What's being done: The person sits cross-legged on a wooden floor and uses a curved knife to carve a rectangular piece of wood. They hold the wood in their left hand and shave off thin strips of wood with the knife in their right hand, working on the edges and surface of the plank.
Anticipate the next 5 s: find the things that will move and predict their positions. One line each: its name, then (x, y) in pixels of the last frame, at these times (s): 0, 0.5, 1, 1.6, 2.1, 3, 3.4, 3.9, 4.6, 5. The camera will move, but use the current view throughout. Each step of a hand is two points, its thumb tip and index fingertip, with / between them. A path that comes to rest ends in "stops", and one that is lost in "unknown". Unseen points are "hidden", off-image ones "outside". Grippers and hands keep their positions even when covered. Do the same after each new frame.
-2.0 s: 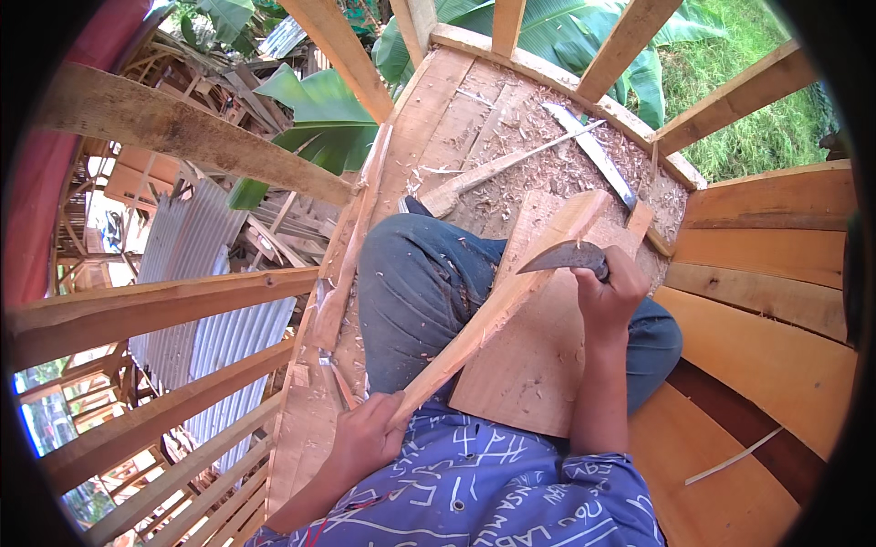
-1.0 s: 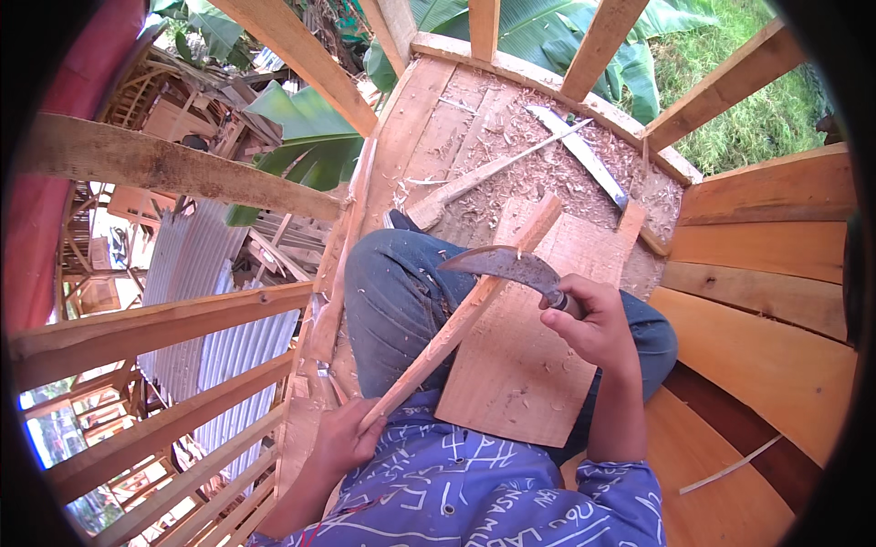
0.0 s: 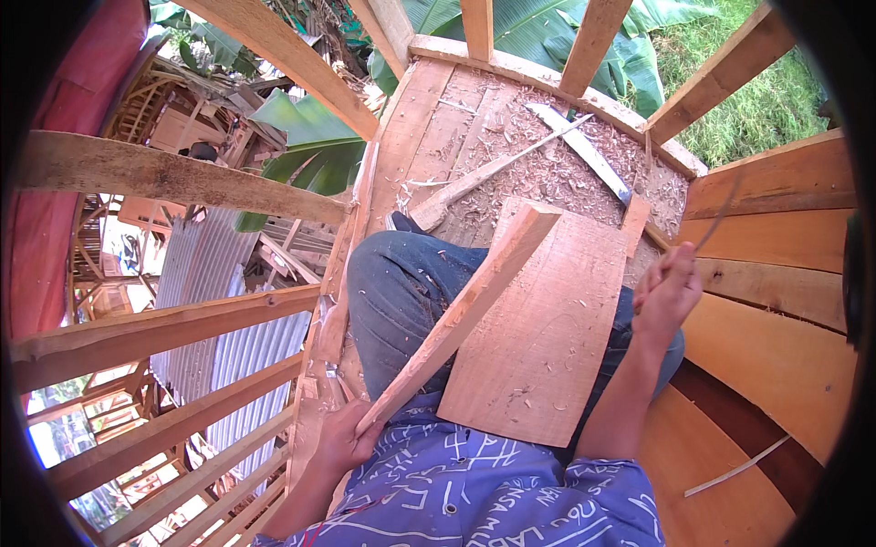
curved knife: (706, 235) (503, 280) (521, 261) (562, 263) (681, 232) (527, 257) (690, 220) (738, 238) (625, 229) (593, 263)
long wooden plank with carved edges: (471, 306) (463, 301) (469, 302) (487, 313) (482, 304) (467, 295) (470, 294) (473, 296) (469, 299) (500, 311)
left hand: (382, 421)/(378, 416) (382, 418)/(378, 410) (385, 417)/(384, 406) (399, 416)/(398, 399) (393, 414)/(391, 402) (385, 416)/(383, 406) (380, 416)/(377, 409) (386, 418)/(383, 407) (389, 421)/(387, 410) (411, 435)/(402, 405)
right hand: (680, 243)/(664, 265) (520, 320)/(529, 308) (527, 306)/(538, 304) (564, 311)/(561, 310) (633, 268)/(630, 271) (541, 305)/(542, 301) (655, 264)/(648, 273) (717, 258)/(695, 263) (610, 281)/(611, 282) (588, 308)/(596, 315)

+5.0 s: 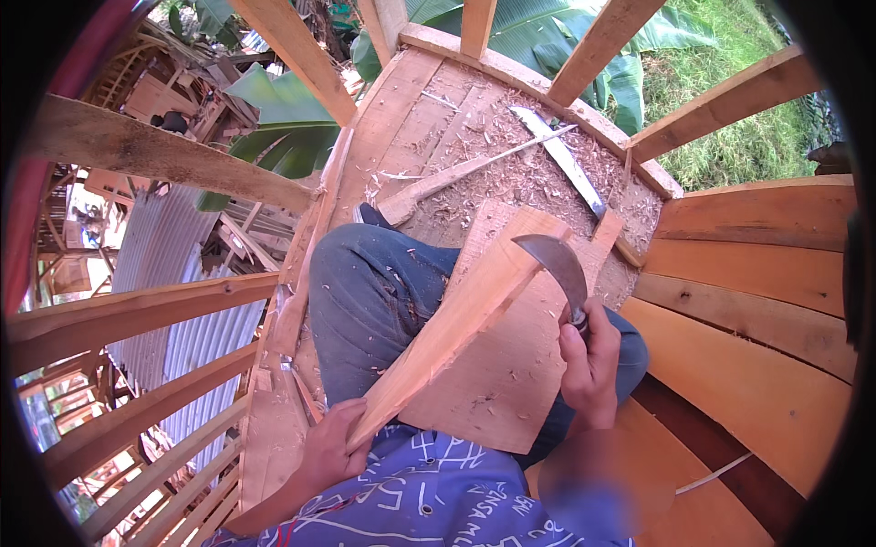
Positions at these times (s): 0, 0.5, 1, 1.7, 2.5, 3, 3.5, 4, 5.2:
curved knife: (569, 276) (541, 332) (748, 295) (552, 340) (622, 248) (602, 234) (638, 228) (654, 258) (651, 304)
long wooden plank with carved edges: (465, 315) (481, 318) (495, 327) (494, 325) (397, 289) (373, 274) (464, 227) (532, 213) (561, 290)
left hand: (370, 438)/(361, 408) (378, 442)/(371, 401) (382, 446)/(375, 403) (379, 444)/(375, 400) (352, 408)/(350, 373) (304, 414)/(307, 377) (368, 387)/(376, 335) (437, 337)/(442, 281) (432, 408)/(442, 342)
right hand: (561, 321)/(568, 328) (534, 351)/(574, 371) (727, 305)/(712, 350) (555, 345)/(597, 375) (607, 272)/(607, 287) (583, 254)/(589, 270) (614, 253)/(614, 254) (631, 260)/(622, 253) (585, 304)/(579, 297)

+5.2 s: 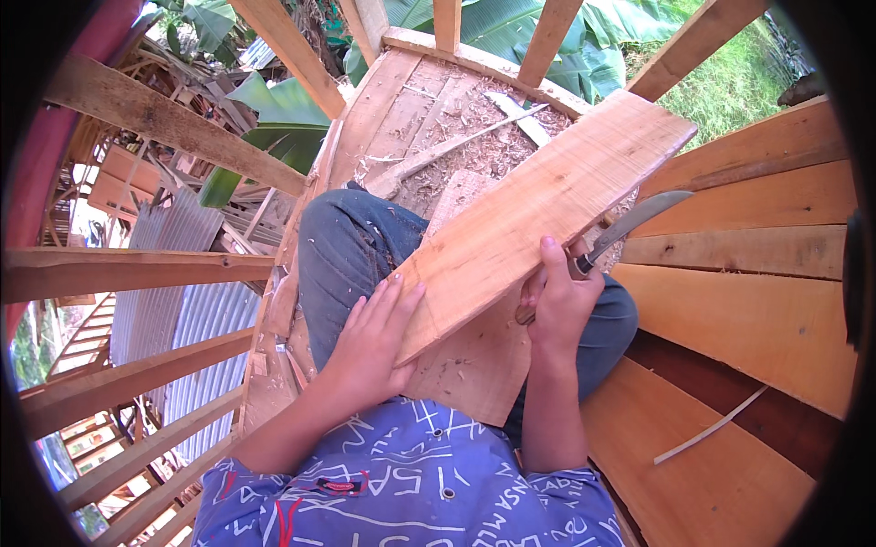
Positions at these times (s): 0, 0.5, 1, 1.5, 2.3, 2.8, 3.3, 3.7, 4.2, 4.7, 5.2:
curved knife: (619, 230) (603, 216) (467, 269) (530, 241) (586, 228) (578, 226) (546, 216) (516, 235) (548, 251) (467, 342) (488, 322)
long wooden plank with carved edges: (527, 226) (488, 239) (437, 236) (435, 242) (479, 263) (502, 275) (475, 264) (449, 241) (452, 265) (462, 267) (455, 258)
left hand: (413, 360)/(418, 287) (378, 353)/(390, 304) (353, 336)/(358, 299) (338, 340)/(339, 303) (391, 269)/(383, 197) (416, 244)/(390, 215) (382, 300)/(340, 288) (381, 316)/(354, 311) (370, 370)/(373, 300) (380, 379)/(380, 303) (383, 381)/(383, 303)
right hand: (550, 234)/(546, 232) (542, 222)/(546, 214) (464, 297)/(462, 320) (490, 276)/(500, 258) (552, 291)/(535, 248) (563, 268)/(555, 257) (575, 245)/(515, 232) (531, 233)/(487, 228) (554, 274)/(504, 280) (469, 363)/(495, 375) (499, 326)/(532, 346)

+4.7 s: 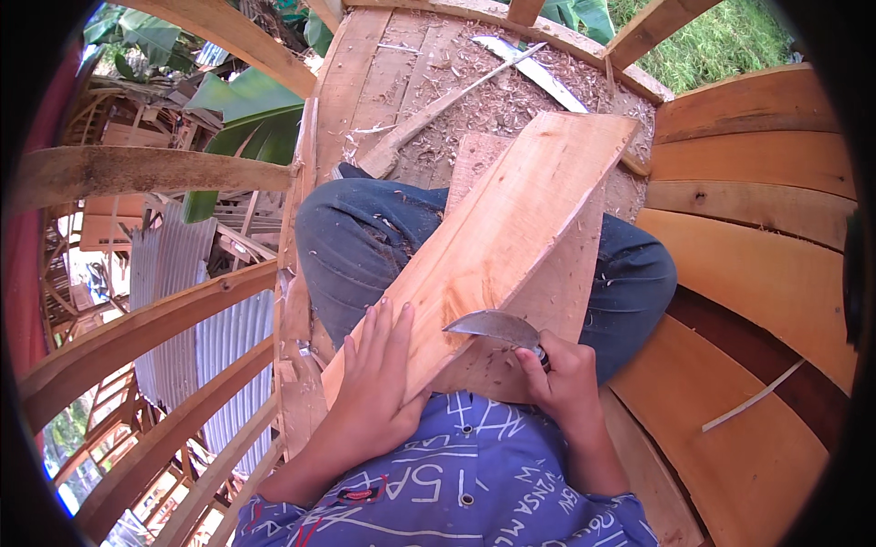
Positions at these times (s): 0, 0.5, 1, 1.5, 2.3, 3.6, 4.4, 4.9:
curved knife: (506, 328) (527, 305) (536, 293) (572, 264) (646, 228) (606, 235) (605, 237) (588, 250)
long wooden plank with carved edges: (490, 249) (481, 240) (496, 240) (513, 241) (512, 240) (515, 244) (518, 243) (519, 231)
left hand: (422, 388)/(405, 306) (425, 390)/(408, 306) (422, 393)/(407, 311) (416, 399)/(403, 317) (414, 400)/(407, 317) (419, 410)/(406, 318) (419, 409)/(406, 317) (404, 407)/(398, 317)
right hand: (513, 352)/(541, 358) (541, 309)/(577, 325) (536, 310)/(575, 327) (572, 280)/(617, 305) (641, 244)/(667, 285) (599, 243)/(651, 259) (643, 313)/(633, 308) (613, 325)/(618, 310)

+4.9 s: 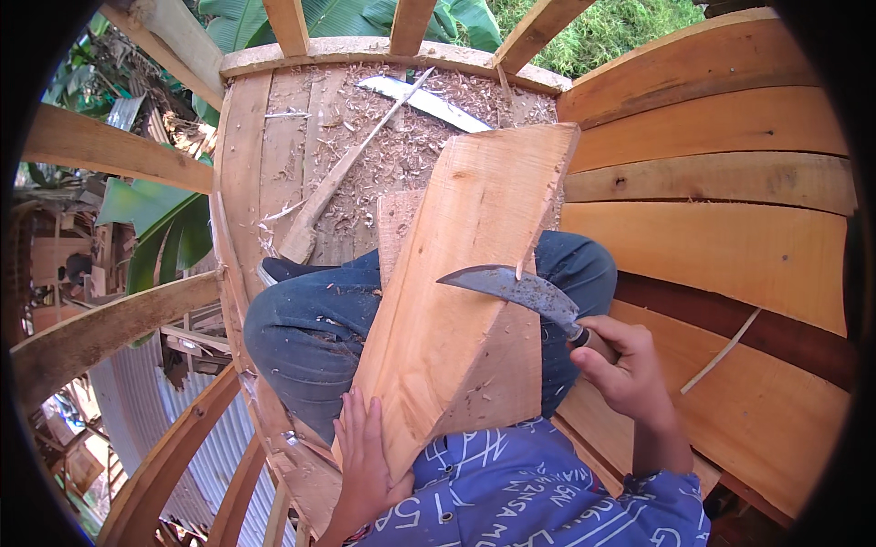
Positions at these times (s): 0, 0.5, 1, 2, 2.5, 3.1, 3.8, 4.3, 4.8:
curved knife: (528, 291) (514, 319) (708, 227) (506, 343) (670, 249) (604, 276) (546, 261) (524, 288) (546, 276)
right hand: (571, 353)/(572, 335) (560, 369)/(545, 358) (679, 287)/(668, 276) (564, 374)/(554, 364) (667, 316)/(646, 310) (629, 327)/(610, 322) (584, 330)/(575, 323) (596, 310)/(580, 309) (596, 326)/(582, 327)

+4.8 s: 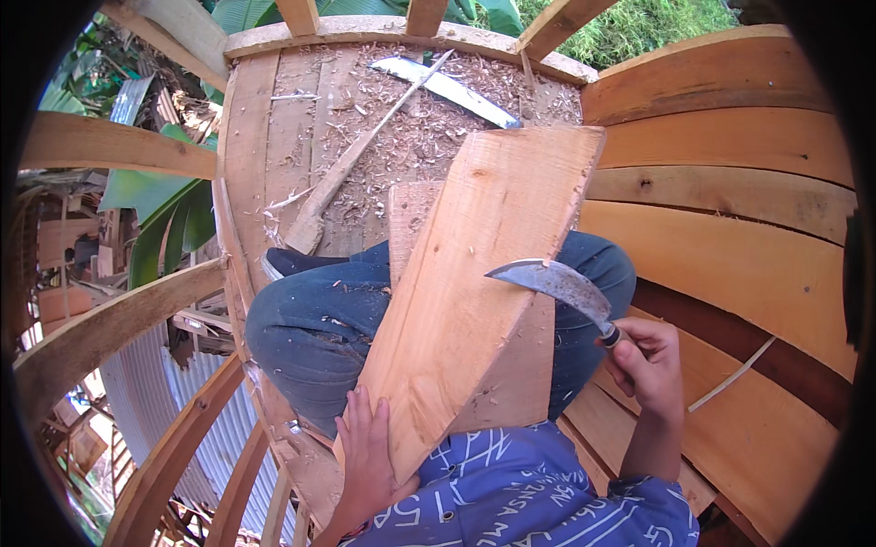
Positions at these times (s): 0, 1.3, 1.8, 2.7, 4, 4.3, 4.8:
curved knife: (567, 286) (726, 213) (709, 235) (599, 253) (485, 236) (465, 263) (464, 252)
long wooden plank with carved edges: (471, 284) (463, 292) (452, 290) (437, 285) (422, 281) (411, 283) (412, 286)
left hand: (420, 474)/(380, 401) (421, 468)/(385, 397) (418, 460)/(386, 391) (377, 474)/(357, 415) (363, 453)/(352, 429) (358, 451)/(346, 431) (365, 448)/(354, 426)
right hand: (614, 344)/(598, 341) (711, 264)/(696, 263) (676, 277)/(667, 275) (575, 312)/(568, 309) (486, 282)/(523, 278) (488, 266)/(521, 268) (477, 258)/(515, 265)

